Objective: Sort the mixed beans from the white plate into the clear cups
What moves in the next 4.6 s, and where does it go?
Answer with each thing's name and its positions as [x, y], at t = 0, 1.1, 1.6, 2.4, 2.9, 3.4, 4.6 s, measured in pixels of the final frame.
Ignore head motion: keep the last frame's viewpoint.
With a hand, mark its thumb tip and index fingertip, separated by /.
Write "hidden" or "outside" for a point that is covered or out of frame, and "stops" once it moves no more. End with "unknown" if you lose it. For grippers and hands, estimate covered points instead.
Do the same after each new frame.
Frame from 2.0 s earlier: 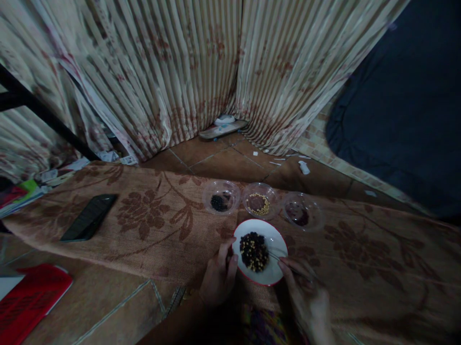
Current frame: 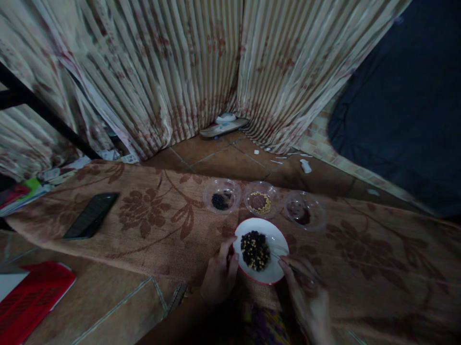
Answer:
right hand: [283, 264]/[279, 264] [288, 267]/[285, 266] [287, 268]/[284, 267] [289, 273]/[284, 268] stops

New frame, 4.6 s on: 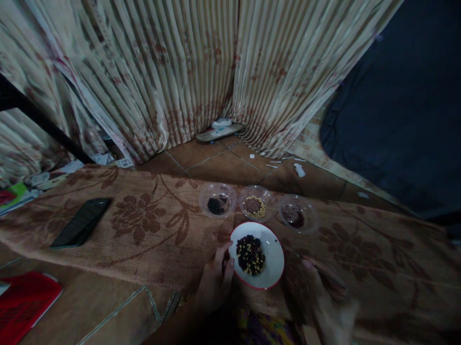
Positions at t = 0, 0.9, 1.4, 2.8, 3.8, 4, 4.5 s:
pair of metal chopsticks: hidden [338, 281] [334, 295] [334, 288] [326, 293] [326, 294] [323, 291]

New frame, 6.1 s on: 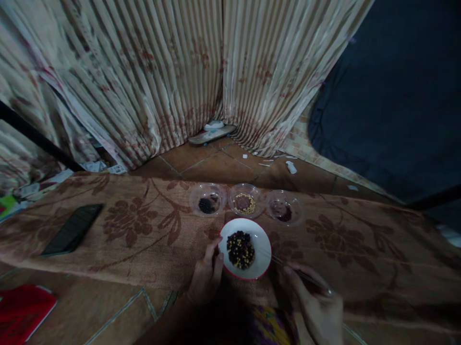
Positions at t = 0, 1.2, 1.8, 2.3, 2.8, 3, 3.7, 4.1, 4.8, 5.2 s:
pair of metal chopsticks: [295, 271] [275, 269] [280, 268] [314, 235] [294, 252] [281, 262] [276, 262] [276, 266] stops
right hand: [288, 269]/[289, 267] [267, 268]/[265, 265] [273, 266]/[271, 263] [300, 231]/[299, 231] [283, 246]/[284, 245] [272, 260]/[271, 259] [267, 260]/[266, 258] [268, 265]/[266, 263] stops

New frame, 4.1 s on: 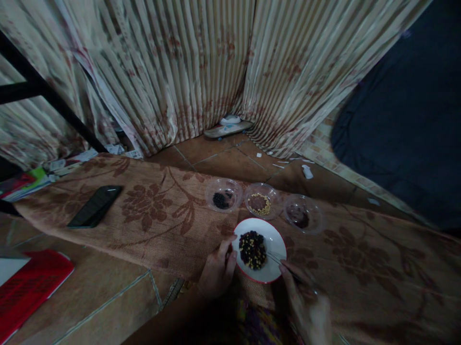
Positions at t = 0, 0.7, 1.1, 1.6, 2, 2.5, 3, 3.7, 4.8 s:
pair of metal chopsticks: [290, 272] [289, 272] [289, 273] [289, 273] [290, 273] [290, 274] [291, 272] [338, 251] [281, 263]
right hand: [283, 269]/[279, 267] [282, 269]/[278, 266] [283, 271]/[279, 268] [283, 270]/[278, 267] [283, 270]/[278, 267] [283, 271]/[279, 268] [284, 271]/[280, 268] [329, 245]/[323, 251] [276, 266]/[270, 260]

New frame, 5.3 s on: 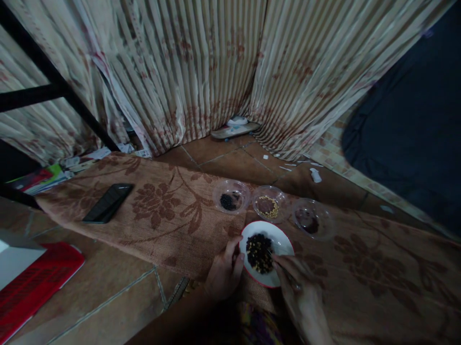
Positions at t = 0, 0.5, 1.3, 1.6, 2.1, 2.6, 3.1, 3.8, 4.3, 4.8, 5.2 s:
pair of metal chopsticks: [281, 265] [281, 265] [289, 266] [285, 266] [286, 268] [289, 269] [297, 270] [350, 249] [304, 273] [296, 269] [294, 269]
right hand: [277, 266]/[270, 259] [276, 264]/[270, 259] [282, 267]/[277, 262] [280, 264]/[274, 261] [282, 266]/[276, 262] [285, 269]/[279, 265] [291, 269]/[287, 266] [345, 243]/[342, 242] [297, 268]/[294, 265] [290, 268]/[286, 266] [288, 267]/[285, 266]

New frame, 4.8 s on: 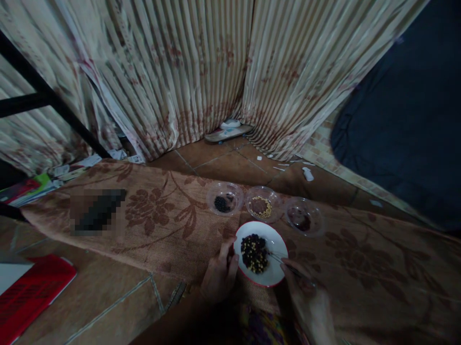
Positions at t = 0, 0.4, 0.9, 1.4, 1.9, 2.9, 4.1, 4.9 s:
pair of metal chopsticks: [290, 267] [287, 267] [291, 266] [291, 270] [289, 270] [291, 271] [311, 266] [281, 260]
right hand: [284, 267]/[280, 265] [282, 265]/[279, 265] [284, 265]/[282, 263] [284, 268]/[282, 268] [283, 268]/[280, 267] [283, 269]/[281, 268] [303, 261]/[302, 261] [276, 258]/[272, 256]

